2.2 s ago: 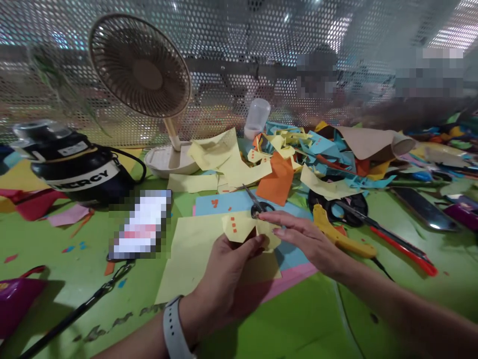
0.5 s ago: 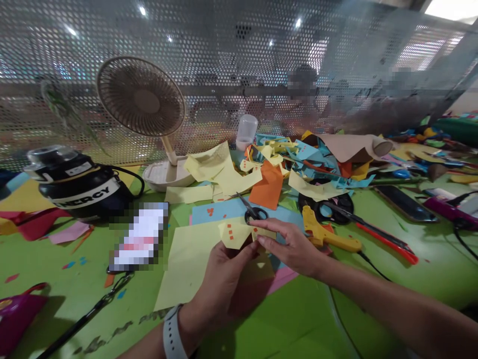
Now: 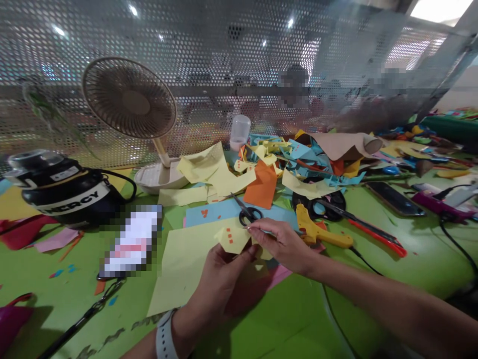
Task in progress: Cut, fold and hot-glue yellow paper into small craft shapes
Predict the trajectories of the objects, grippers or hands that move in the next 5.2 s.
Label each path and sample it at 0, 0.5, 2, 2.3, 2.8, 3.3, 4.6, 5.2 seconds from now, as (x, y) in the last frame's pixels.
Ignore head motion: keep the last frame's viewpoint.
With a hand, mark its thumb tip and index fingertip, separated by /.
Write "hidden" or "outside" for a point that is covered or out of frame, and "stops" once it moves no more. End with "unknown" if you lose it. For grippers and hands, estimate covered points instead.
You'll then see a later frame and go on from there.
yellow paper cutout with orange dots: (238, 238) (240, 235) (224, 232) (237, 226) (227, 233) (228, 234) (214, 222) (215, 221)
yellow hot glue gun: (317, 230) (317, 230) (317, 230) (317, 230) (317, 230) (318, 229) (274, 229) (273, 227)
left hand: (256, 248)/(255, 236) (254, 244)/(251, 237) (240, 235)/(240, 232) (244, 237)/(241, 229) (247, 241)/(241, 236) (245, 246)/(241, 240) (237, 232)/(233, 231) (236, 234)/(234, 230)
right hand: (250, 232)/(243, 235) (348, 163)/(324, 164) (248, 236)/(249, 239) (254, 226)/(254, 228) (329, 217)/(317, 203) (329, 240)/(315, 220) (261, 246)/(267, 250) (261, 246)/(260, 244)

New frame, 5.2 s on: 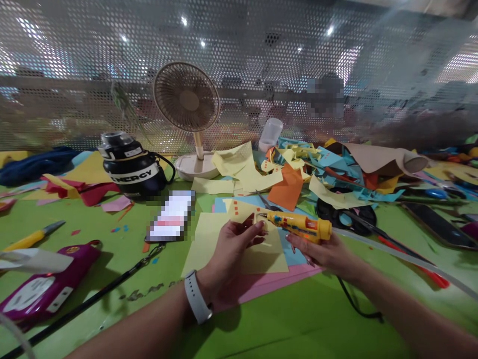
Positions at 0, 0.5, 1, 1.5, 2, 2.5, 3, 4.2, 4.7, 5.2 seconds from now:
yellow paper cutout with orange dots: (246, 210) (245, 211) (245, 212) (246, 212) (246, 213) (246, 213) (247, 215) (236, 195) (216, 203) (219, 203)
yellow hot glue gun: (300, 225) (299, 227) (300, 228) (300, 229) (299, 230) (299, 231) (304, 233) (358, 239) stops
left hand: (265, 225)/(261, 222) (265, 225)/(261, 220) (265, 224)/(261, 222) (265, 225)/(261, 222) (265, 225)/(261, 221) (265, 225)/(261, 220) (265, 224)/(258, 219) (251, 210)/(246, 207) (231, 211)/(224, 207) (232, 212)/(227, 209)
right hand: (287, 241)/(284, 241) (289, 242)/(281, 237) (288, 241)/(277, 233) (287, 243)/(278, 231) (288, 244)/(283, 237) (287, 244)/(282, 236) (290, 243)/(302, 247) (353, 217)/(345, 217) (241, 228)/(243, 203) (268, 193)/(256, 192)

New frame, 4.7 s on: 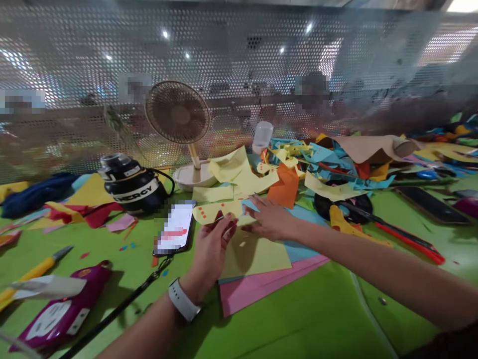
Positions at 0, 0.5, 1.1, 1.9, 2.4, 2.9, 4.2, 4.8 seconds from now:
yellow paper cutout with orange dots: (217, 210) (219, 210) (257, 217) (253, 221) (253, 222) (259, 222) (265, 223) (267, 228)
left hand: (232, 217)/(225, 213) (233, 217)/(228, 215) (271, 226)/(268, 225) (276, 231)/(278, 225) (274, 227)/(275, 226) (277, 229)/(275, 223) (267, 223)/(267, 223) (284, 238)/(279, 238)
right hand: (244, 231)/(243, 207) (265, 195)/(254, 195) (284, 212)/(266, 207) (268, 243)/(261, 210) (265, 247)/(260, 212) (273, 233)/(266, 204) (282, 219)/(275, 205) (296, 201)/(283, 191)

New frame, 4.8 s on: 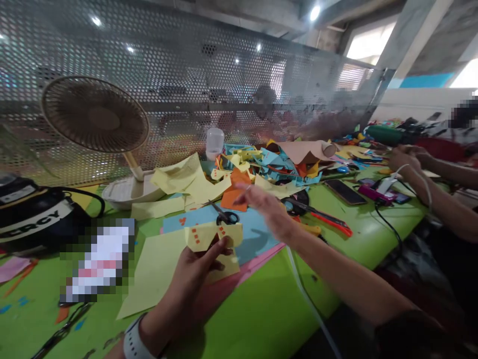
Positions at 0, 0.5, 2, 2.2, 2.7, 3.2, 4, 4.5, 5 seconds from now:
yellow paper cutout with orange dots: (213, 234) (208, 234) (200, 231) (201, 230) (201, 231) (202, 232) (201, 233) stops
yellow hot glue gun: (309, 228) (291, 223) (249, 230) (250, 229) (249, 229) (249, 231) (249, 231) (247, 233) (290, 221)
left hand: (229, 240)/(227, 241) (225, 240)/(223, 236) (219, 235)/(220, 235) (218, 236)/(220, 234) (220, 236)/(221, 234) (221, 235)/(220, 233) (220, 235)/(219, 232) (219, 235)/(217, 232) (219, 237)/(216, 232)
right hand: (235, 202)/(226, 194) (310, 234)/(294, 212) (241, 245)/(241, 247) (242, 245)/(241, 249) (241, 246)/(241, 249) (242, 246)/(243, 250) (242, 248)/(247, 250) (242, 247)/(250, 249) (289, 229)/(290, 218)

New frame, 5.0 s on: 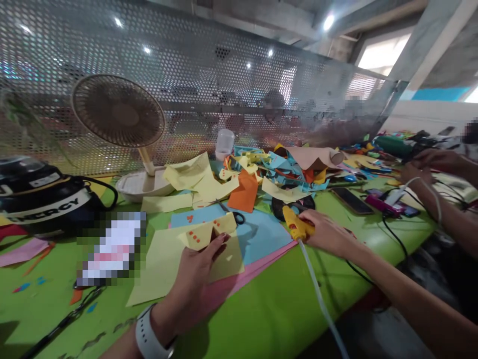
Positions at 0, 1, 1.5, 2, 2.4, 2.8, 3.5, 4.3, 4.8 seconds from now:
yellow paper cutout with orange dots: (208, 232) (156, 230) (159, 232) (196, 227) (201, 231) (199, 233) (203, 232) (208, 232) (210, 233)
left hand: (227, 236)/(223, 231) (178, 233)/(170, 227) (179, 232)/(172, 228) (212, 234)/(209, 232) (217, 237)/(217, 238) (217, 239)/(218, 232) (219, 240)/(219, 237) (219, 238)/(223, 237) (221, 239)/(224, 236)
right hand: (295, 234)/(296, 223) (214, 237)/(212, 214) (202, 217)/(202, 207) (242, 203)/(220, 205) (228, 228)/(215, 222) (223, 249)/(211, 227) (224, 258)/(210, 230) (226, 241)/(219, 221) (226, 239)/(219, 220)

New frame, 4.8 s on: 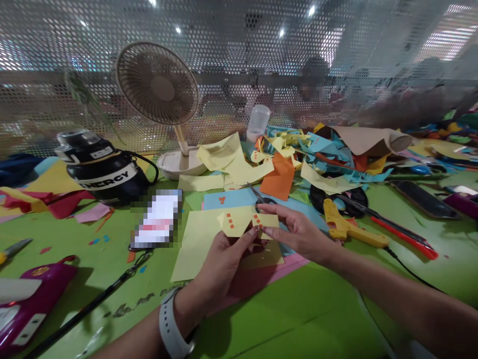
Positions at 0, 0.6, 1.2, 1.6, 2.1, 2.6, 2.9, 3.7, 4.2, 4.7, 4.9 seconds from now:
yellow paper cutout with orange dots: (246, 220) (247, 221) (248, 221) (246, 224) (247, 225) (262, 213) (263, 211) (257, 199) (252, 203) (249, 206) (247, 210)
left hand: (260, 229)/(261, 226) (262, 232)/(263, 233) (263, 233)/(264, 234) (264, 232)/(263, 225) (266, 234)/(263, 223) (246, 217)/(245, 209) (252, 222)/(249, 211) (246, 221)/(243, 216) (254, 223)/(253, 211) (249, 222)/(248, 221) (253, 225)/(250, 227)
right hand: (264, 230)/(256, 207) (267, 227)/(255, 213) (266, 229)/(255, 214) (267, 225)/(257, 211) (270, 222)/(260, 208) (281, 209)/(271, 199) (281, 205)/(273, 198) (276, 203)/(279, 211) (269, 213)/(270, 220) (265, 220)/(270, 229) (264, 221)/(268, 233)

